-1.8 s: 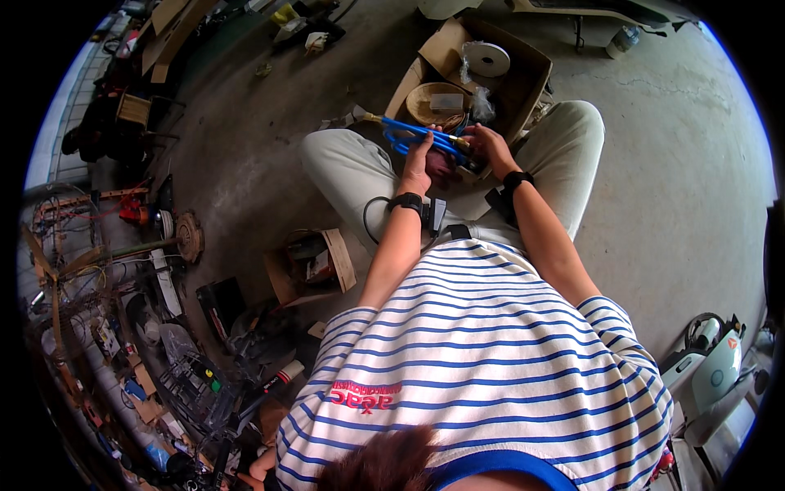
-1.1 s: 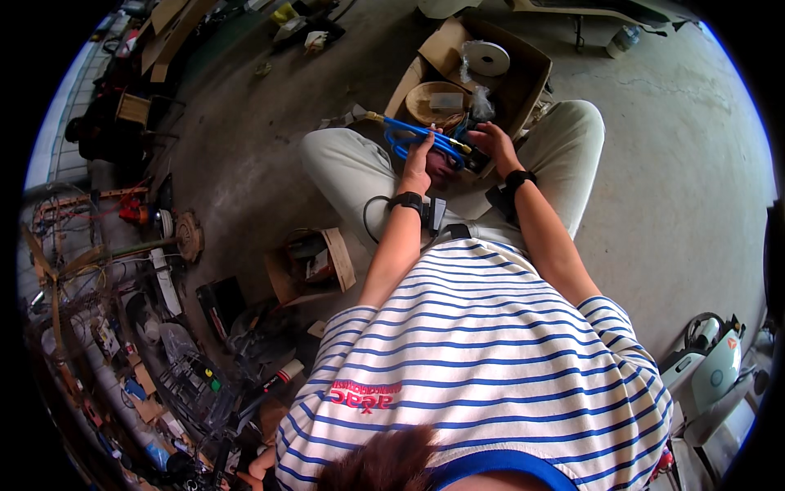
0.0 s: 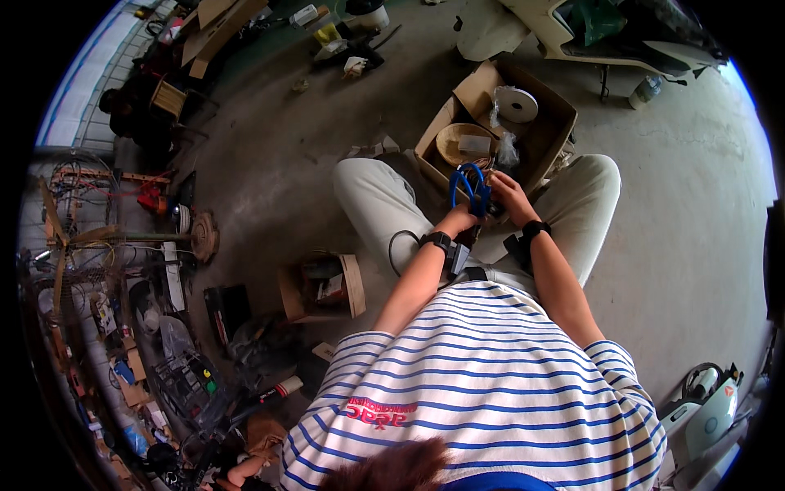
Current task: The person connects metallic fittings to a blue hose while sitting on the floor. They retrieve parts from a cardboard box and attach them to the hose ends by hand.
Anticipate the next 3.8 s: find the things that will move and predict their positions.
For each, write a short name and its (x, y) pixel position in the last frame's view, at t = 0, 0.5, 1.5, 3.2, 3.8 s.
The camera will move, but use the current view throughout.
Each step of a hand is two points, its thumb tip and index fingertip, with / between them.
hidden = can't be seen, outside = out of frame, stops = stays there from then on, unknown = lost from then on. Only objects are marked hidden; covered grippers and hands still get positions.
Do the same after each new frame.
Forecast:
dark red cloth: (472, 230) (472, 231) (470, 229) (496, 198) (485, 227)
left hand: (485, 220)/(482, 212) (480, 220)/(482, 211) (475, 207)/(473, 208) (481, 201)/(481, 196) (476, 214)/(473, 203)
right hand: (493, 176)/(485, 173) (498, 172)/(490, 171) (517, 180)/(512, 179) (502, 183)/(492, 186) (478, 216)/(469, 199)

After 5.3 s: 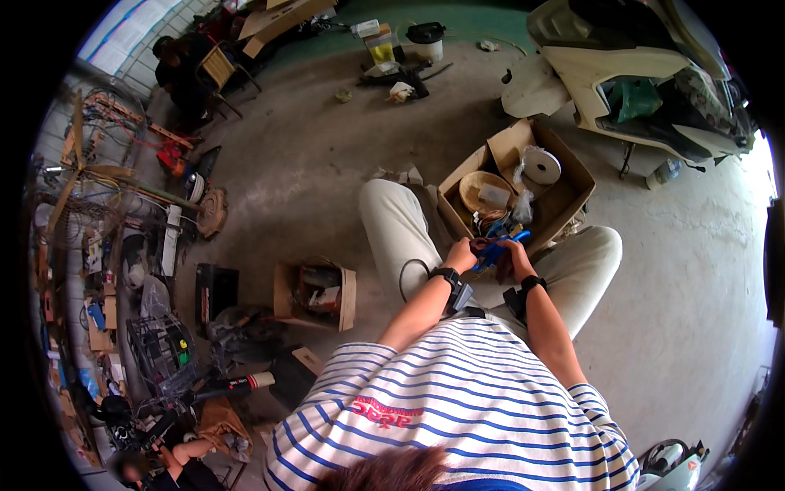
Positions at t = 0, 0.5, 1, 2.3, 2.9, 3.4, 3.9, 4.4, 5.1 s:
blue hose with brass fittings: (495, 248) (501, 240) (498, 241) (490, 246) (481, 250) (472, 254) (473, 260) stops
dark red cloth: (503, 264) (503, 269) (502, 271) (499, 270) (494, 265) (488, 244) (492, 250) (491, 250) (492, 267)
left hand: (479, 257)/(472, 247) (482, 261)/(485, 251) (488, 264)/(485, 252) (484, 260)/(491, 254) (485, 258)/(487, 253) (481, 251)/(485, 246) (481, 261)/(489, 255) (484, 261)/(492, 246) (477, 270)/(478, 265)
right hand: (503, 241)/(500, 244) (499, 244)/(497, 243) (500, 242)/(498, 243) (494, 235)/(492, 241) (491, 240)/(505, 232) (494, 249)/(490, 231) (493, 250)/(487, 232) (483, 253)/(477, 246) (485, 255)/(479, 248)

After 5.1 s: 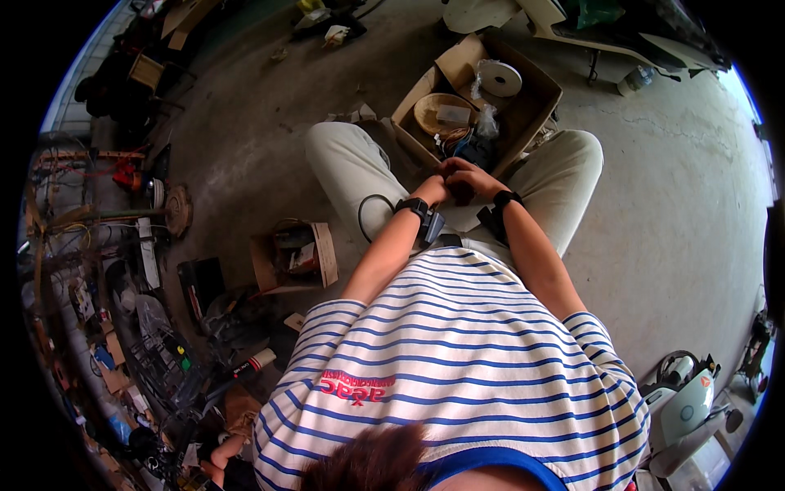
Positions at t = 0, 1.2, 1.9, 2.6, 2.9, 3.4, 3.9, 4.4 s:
blue hose with brass fittings: (442, 184) (445, 188) (443, 171) (453, 157) (456, 156) (445, 172) (450, 164) (443, 178)
dark red cloth: (460, 188) (469, 185) (461, 169) (459, 178) (459, 177) (473, 176) (462, 183) (464, 178)
left hand: (447, 194)/(447, 188) (448, 193)/(449, 190) (452, 177)/(439, 143) (446, 180)/(433, 147) (446, 179)/(435, 143) (448, 183)/(443, 140) (441, 171)/(428, 138) (452, 170)/(446, 151)
right hand: (449, 176)/(441, 170) (455, 174)/(454, 168) (461, 153)/(461, 146) (448, 177)/(447, 168) (451, 173)/(451, 166) (467, 155)/(469, 149) (447, 170)/(448, 160) (458, 152)/(456, 147)

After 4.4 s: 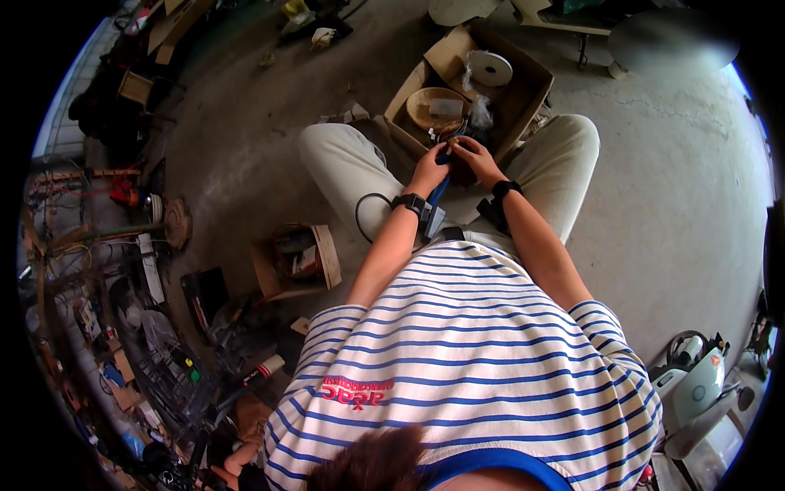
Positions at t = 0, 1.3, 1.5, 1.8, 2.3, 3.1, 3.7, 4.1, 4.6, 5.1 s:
blue hose with brass fittings: (442, 172) (437, 132) (434, 141) (436, 137) (454, 141) (454, 141) (450, 138) (452, 139) (448, 136) (458, 131)
dark red cloth: (462, 171) (464, 181) (459, 192) (453, 180) (466, 178) (466, 179) (463, 177) (465, 180) (464, 172) (460, 164)
left hand: (450, 163)/(443, 145) (413, 135)/(414, 121) (442, 155)/(429, 131) (444, 155)/(426, 129) (457, 166)/(448, 137) (448, 163)/(445, 147) (446, 159)/(442, 144) (446, 160)/(441, 146) (443, 162)/(435, 137) (438, 150)/(429, 137)
right hand: (455, 144)/(452, 140) (445, 162)/(442, 168) (437, 178)/(437, 178) (447, 156)/(441, 166) (456, 150)/(451, 160) (457, 149)/(456, 170) (455, 150)/(451, 155) (452, 154)/(449, 164) (458, 147)/(450, 152) (460, 142)/(451, 145)

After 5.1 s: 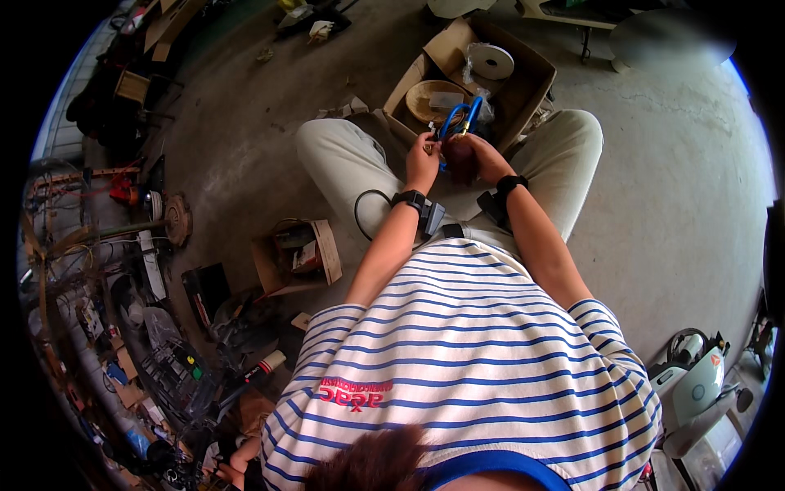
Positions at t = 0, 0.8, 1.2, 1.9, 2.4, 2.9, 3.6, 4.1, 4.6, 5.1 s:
blue hose with brass fittings: (459, 125) (469, 125) (483, 130) (477, 134) (459, 134) (478, 136) (473, 136) (471, 137) (470, 137) (466, 140)
left hand: (439, 145)/(430, 132) (439, 138)/(433, 132) (454, 154)/(453, 133) (430, 132)/(434, 139) (408, 129)/(419, 126) (443, 137)/(451, 144) (445, 142)/(453, 146) (446, 145)/(455, 151) stops
right hand: (461, 137)/(452, 139) (471, 128)/(461, 127) (457, 138)/(449, 137) (467, 131)/(460, 132) (467, 137)/(460, 140) (464, 132)/(457, 132) (456, 144)/(453, 142) (456, 146)/(453, 146) (456, 151)/(453, 146) (455, 154)/(446, 151)

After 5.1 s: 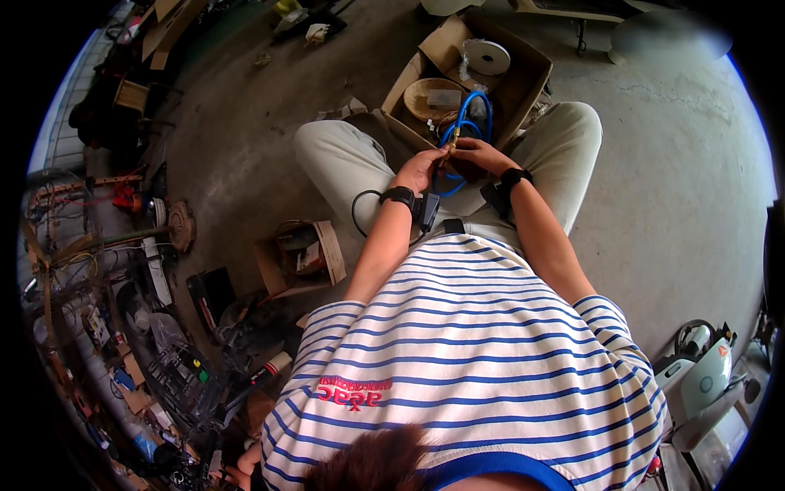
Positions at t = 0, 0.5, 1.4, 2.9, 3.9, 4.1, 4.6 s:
blue hose with brass fittings: (464, 135) (465, 142) (435, 140) stops
dark red cloth: (467, 168) (473, 163) (461, 174) (474, 181) stops
left hand: (445, 146)/(450, 149) (452, 150)/(458, 153) (412, 126)/(417, 120) (406, 125)/(413, 121) (381, 129)/(394, 122) (381, 133)/(390, 131) (396, 134)/(403, 133)
right hand: (453, 150)/(445, 147) (460, 136)/(456, 139) (443, 163)/(441, 156) (445, 175)/(456, 173) (444, 170)/(456, 174) (444, 171)/(457, 175) (445, 164)/(460, 169)

